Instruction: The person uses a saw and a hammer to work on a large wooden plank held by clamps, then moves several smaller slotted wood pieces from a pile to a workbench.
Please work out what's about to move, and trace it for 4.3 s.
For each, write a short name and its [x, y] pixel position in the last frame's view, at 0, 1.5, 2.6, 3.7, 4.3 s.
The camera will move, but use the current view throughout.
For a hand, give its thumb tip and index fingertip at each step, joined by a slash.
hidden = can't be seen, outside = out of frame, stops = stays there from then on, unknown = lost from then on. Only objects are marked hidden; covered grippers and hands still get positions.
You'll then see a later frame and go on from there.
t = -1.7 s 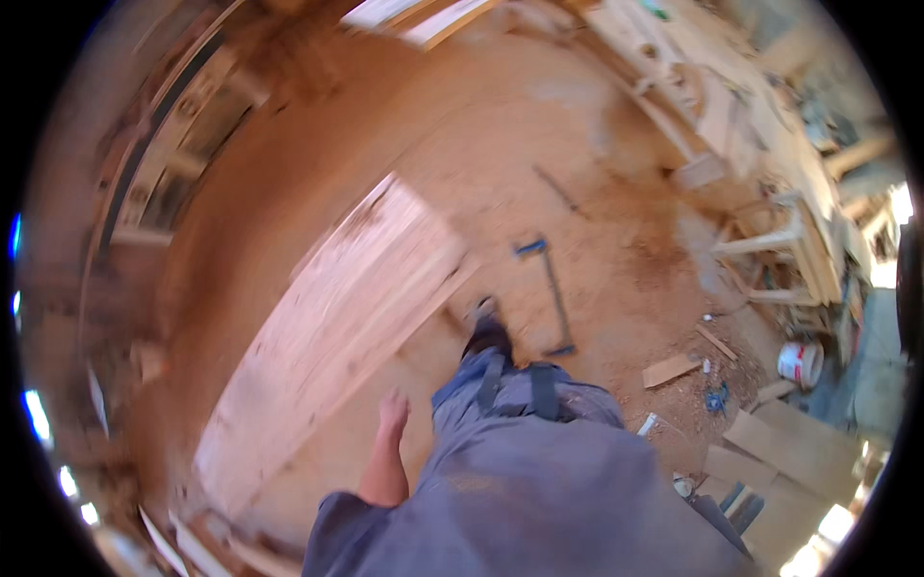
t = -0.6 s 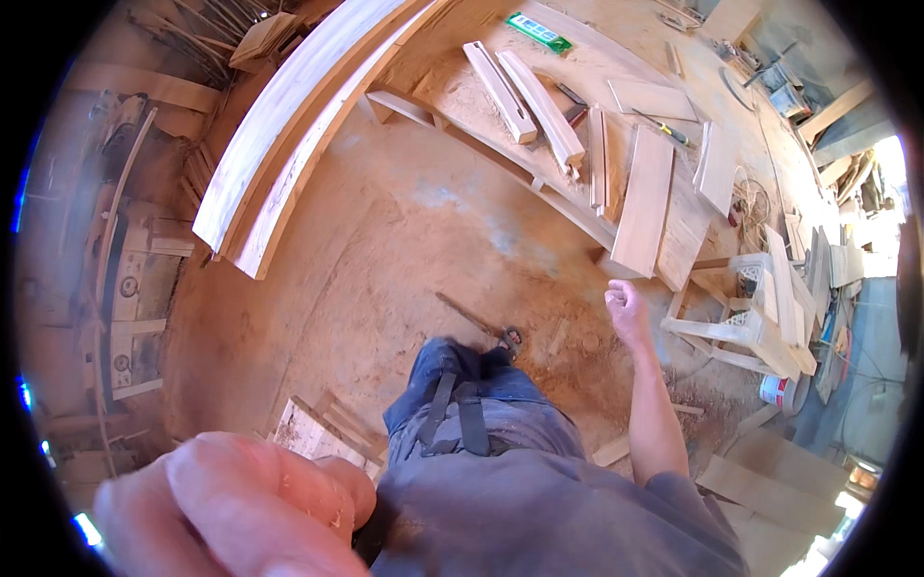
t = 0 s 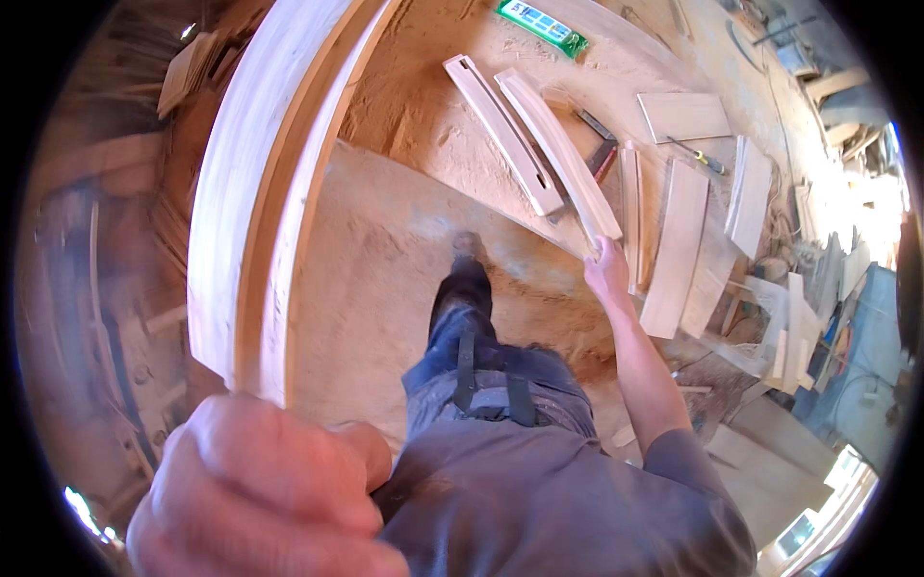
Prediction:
short slotted wooden rail: [504, 133] [449, 125] [439, 110] [436, 136] [436, 136]
short slotted wooden rail: [563, 151] [572, 84] [485, 104] [494, 138] [494, 138]
left hand: outside [454, 170]/[426, 157] [449, 177]/[422, 172] [437, 485]/[428, 482] [284, 503]/[282, 500]
right hand: [585, 256]/[594, 235] [587, 196]/[558, 198] [491, 178]/[518, 169] [505, 343]/[507, 338] [312, 363]/[315, 343]

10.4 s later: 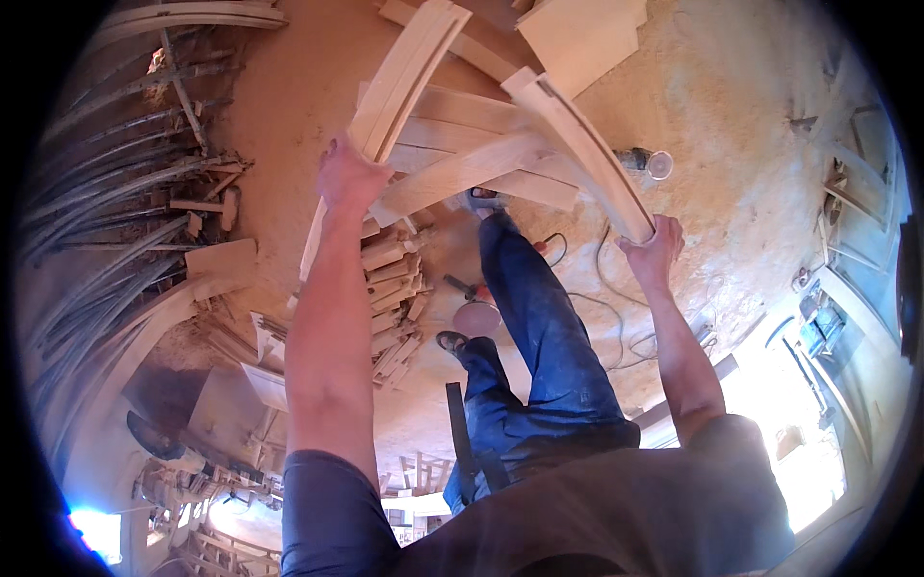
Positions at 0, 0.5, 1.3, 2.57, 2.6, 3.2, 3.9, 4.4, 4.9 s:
bunch of long grooved wooden rails: [365, 141] [412, 108] [397, 110] stops
slotted wooden rail: [588, 150] [625, 218] [553, 131] hidden hidden hidden hidden hidden hidden
slotted wooden rail: [462, 173] [462, 173] [432, 219] [444, 522] [446, 524] [494, 506] [522, 497] stops
left hand: [385, 164]/[348, 137] [404, 141]/[380, 101] [432, 271]/[434, 228] [425, 525]/[423, 511] [427, 529]/[424, 515] [492, 507]/[503, 498] [517, 496]/[519, 497] [521, 500]/[523, 500] [519, 492]/[521, 496]
right hand: [624, 239]/[651, 219] [615, 304]/[646, 295] [522, 203]/[561, 201] [483, 520]/[474, 506] [479, 523]/[470, 509] [492, 516]/[483, 500] [423, 500]/[411, 487] [435, 502]/[422, 488] [427, 494]/[415, 479]

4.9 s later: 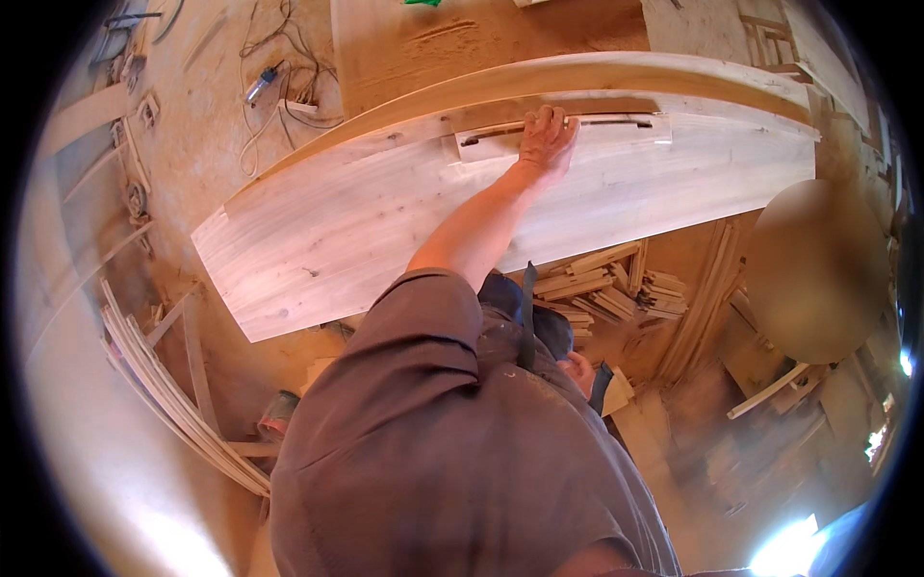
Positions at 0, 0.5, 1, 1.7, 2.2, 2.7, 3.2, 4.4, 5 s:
slotted wooden rail: [400, 377] [400, 377] [400, 377] [400, 377] [400, 377] [400, 377] [398, 377] [348, 400] [425, 442]
left hand: [560, 146]/[570, 124] [555, 143]/[570, 114] [548, 151]/[556, 123] [500, 96]/[492, 71] [592, 167]/[605, 158] [443, 291]/[463, 282] [384, 356]/[398, 367] [368, 361]/[379, 357] [426, 419]/[421, 416]
right hand: [561, 364]/[568, 354] [565, 359]/[563, 349] [554, 356]/[548, 350] [453, 357]/[452, 355] [399, 345]/[397, 340] [363, 336]/[362, 334] [368, 348]/[366, 344] [307, 358]/[308, 348] [367, 407]/[371, 406]

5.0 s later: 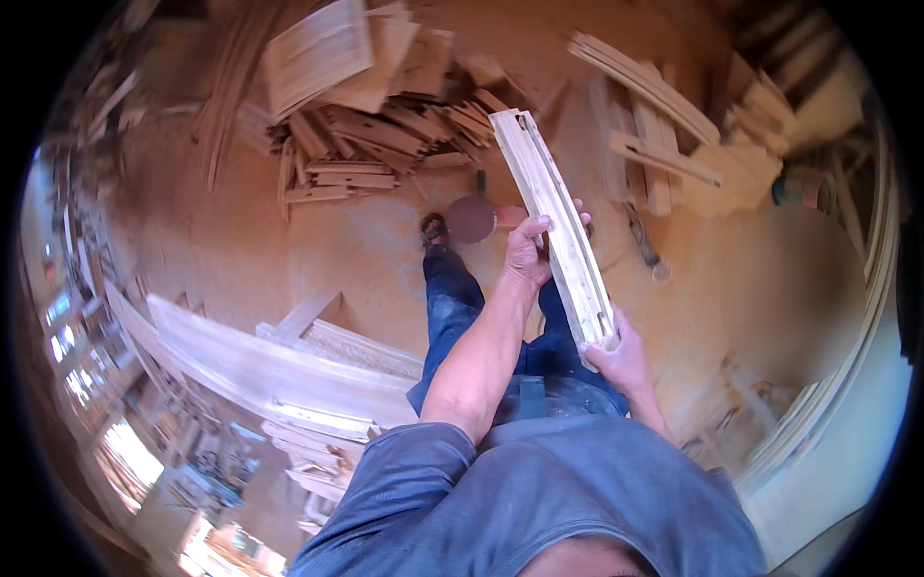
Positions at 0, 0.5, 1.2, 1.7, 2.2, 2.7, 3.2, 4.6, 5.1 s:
slotted wooden rail: [666, 159] hidden hidden hidden hidden hidden hidden [655, 165] [646, 162]
slotted wooden rail: [557, 231] [310, 265] [290, 414] [292, 397] [303, 341] [297, 335] [298, 388] hidden hidden
left hand: [548, 219]/[569, 203] [289, 283]/[300, 281] [283, 433]/[293, 409] [277, 414]/[294, 395] [277, 368]/[299, 346] [285, 370]/[301, 341] [310, 361]/[327, 366] [464, 310]/[445, 304] [522, 232]/[518, 213]
right hand: [586, 345]/[607, 302] [401, 304]/[363, 266] [296, 321]/[282, 316] [304, 304]/[293, 300] [329, 273]/[318, 269] [334, 263]/[327, 259] [388, 288]/[379, 271] [646, 154]/[646, 159] [630, 215]/[653, 206]

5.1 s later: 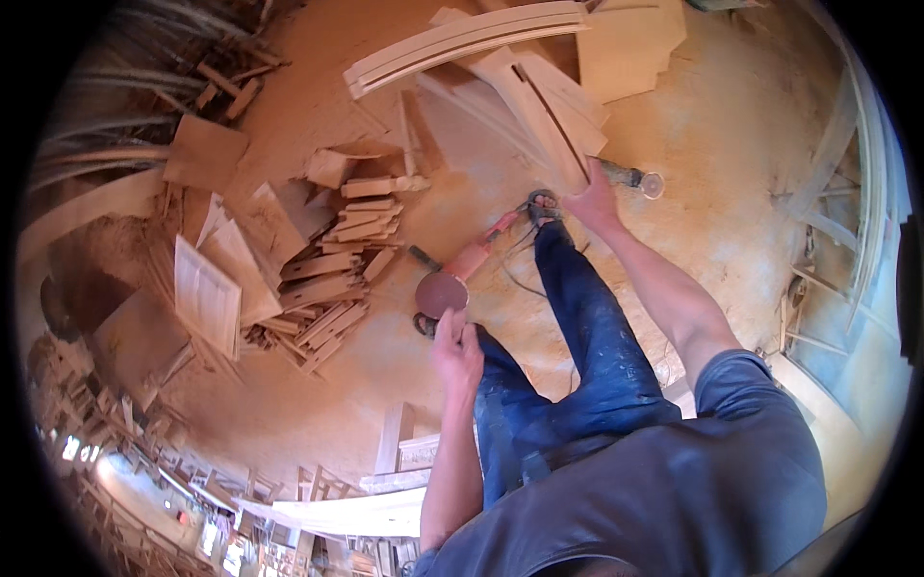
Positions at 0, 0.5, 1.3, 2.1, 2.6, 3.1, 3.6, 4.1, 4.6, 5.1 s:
slotted wooden rail: [537, 118] [504, 168] [512, 125] [512, 125] [512, 125] [512, 125] [512, 125] hidden hidden hidden
slotted wooden rail: [544, 79] [544, 79] [535, 63] [545, 64] [537, 50] [560, 66] [710, 223] outside [324, 575] [370, 529]
left hand: [469, 328]/[453, 311] [509, 229]/[490, 203] [507, 343]/[491, 329] [528, 346]/[512, 332] [521, 345]/[503, 334] [523, 340]/[507, 331] [575, 317]/[553, 293] [360, 414]/[382, 366] [311, 515]/[298, 470] [365, 533]/[357, 520]
right hand: [568, 193]/[585, 158] [556, 222]/[561, 188] [587, 138]/[586, 134] [582, 128]/[587, 116] [582, 112]/[590, 109] [625, 138]/[617, 129] [738, 297]/[732, 276] [578, 512]/[598, 437] [491, 530]/[454, 454] [281, 483]/[249, 459]

